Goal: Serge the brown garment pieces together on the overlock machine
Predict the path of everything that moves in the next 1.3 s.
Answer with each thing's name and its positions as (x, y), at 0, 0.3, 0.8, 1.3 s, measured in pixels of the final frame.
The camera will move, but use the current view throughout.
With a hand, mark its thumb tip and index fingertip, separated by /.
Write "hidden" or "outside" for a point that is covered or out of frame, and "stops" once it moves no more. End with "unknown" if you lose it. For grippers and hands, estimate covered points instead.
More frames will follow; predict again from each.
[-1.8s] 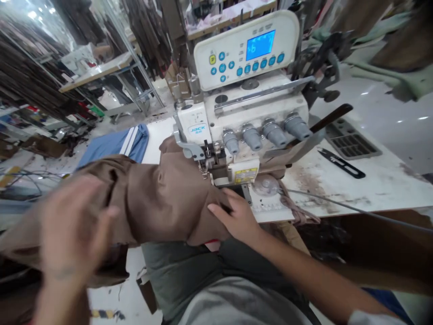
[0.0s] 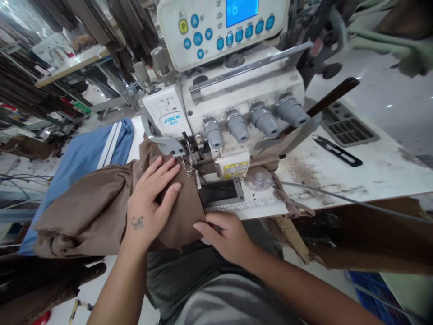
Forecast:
brown garment: (118, 206) (113, 203) (106, 196) (77, 211)
left hand: (177, 183)/(180, 165) (173, 160)/(174, 152) (178, 190)/(181, 174) (160, 155)/(162, 143)
right hand: (194, 223)/(212, 237) (192, 211)/(207, 228) (192, 195)/(192, 211) (194, 200)/(194, 213)

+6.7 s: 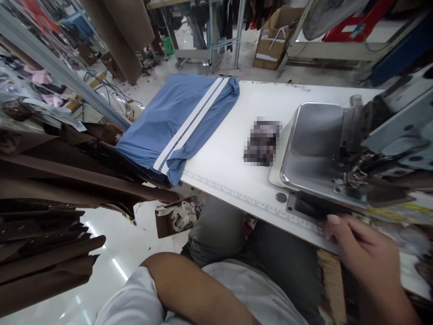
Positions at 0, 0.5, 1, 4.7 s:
right hand: (323, 218)/(329, 237) (325, 218)/(331, 239) (328, 216)/(331, 238) (194, 222)/(185, 222)

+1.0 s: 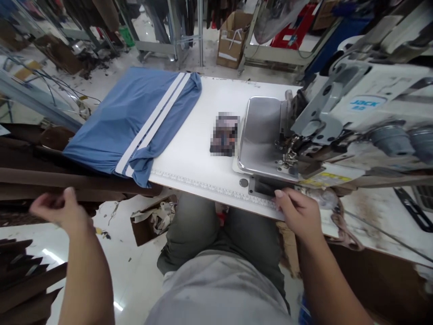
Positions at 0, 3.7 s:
left hand: (77, 193)/(71, 196) (82, 204)/(79, 202)
right hand: (276, 193)/(281, 211) (165, 223)/(158, 225)

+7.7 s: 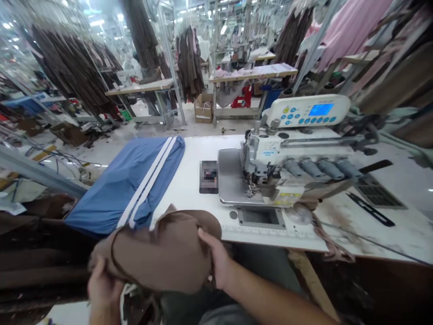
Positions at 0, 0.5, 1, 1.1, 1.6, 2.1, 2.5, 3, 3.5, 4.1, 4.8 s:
brown garment with leopard-print panel: (161, 253) (212, 204) (199, 198) (205, 200) (193, 193) (202, 191) (200, 193) (224, 200) (229, 222) (205, 211) (210, 203)
left hand: (116, 245)/(121, 241) (201, 189)/(202, 172) unknown
right hand: (202, 227)/(185, 246) (256, 216)/(253, 202) (248, 240)/(234, 233) (248, 240)/(235, 235) (255, 214)/(254, 214) (263, 224)/(270, 217) (251, 233)/(243, 216) (266, 219)/(267, 217) (255, 238)/(249, 239) (252, 250)/(252, 262) (259, 260)/(265, 280)

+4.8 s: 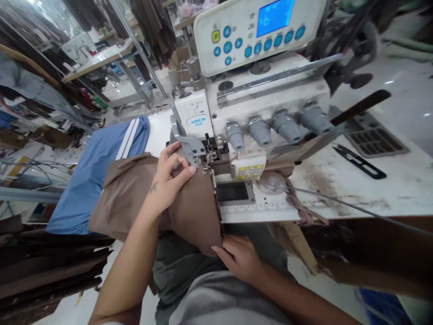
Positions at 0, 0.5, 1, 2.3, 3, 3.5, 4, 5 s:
brown garment with leopard-print panel: (152, 200) (162, 189) (154, 179) (151, 195) (149, 191) (149, 173) (142, 180) (131, 185)
left hand: (193, 170)/(187, 173) (187, 145)/(185, 148) (205, 222)/(205, 194) (114, 222)/(119, 214) (118, 208)/(113, 204) (174, 181)/(165, 159) (188, 151)/(191, 140) (188, 160)/(190, 147)
right hand: (216, 247)/(226, 261) (210, 227)/(218, 244) (209, 209)/(220, 227) (202, 229)/(222, 245) (203, 216)/(221, 234) (203, 227)/(213, 238) (204, 203)/(225, 220) (205, 196)/(203, 204)

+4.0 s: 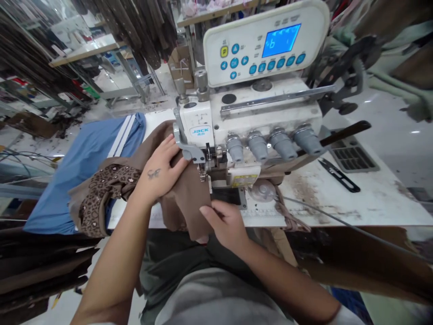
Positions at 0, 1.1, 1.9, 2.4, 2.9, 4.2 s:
brown garment with leopard-print panel: (139, 181) (126, 184) (148, 199) (190, 273) (168, 300) (171, 213)
left hand: (187, 154)/(191, 143) (186, 163)/(189, 149) (155, 257)/(152, 263) (186, 246)/(180, 236) (156, 317)/(157, 248) (181, 192)/(176, 170)
right hand: (201, 207)/(219, 224) (202, 200)/(199, 207) (211, 195)/(209, 197) unknown

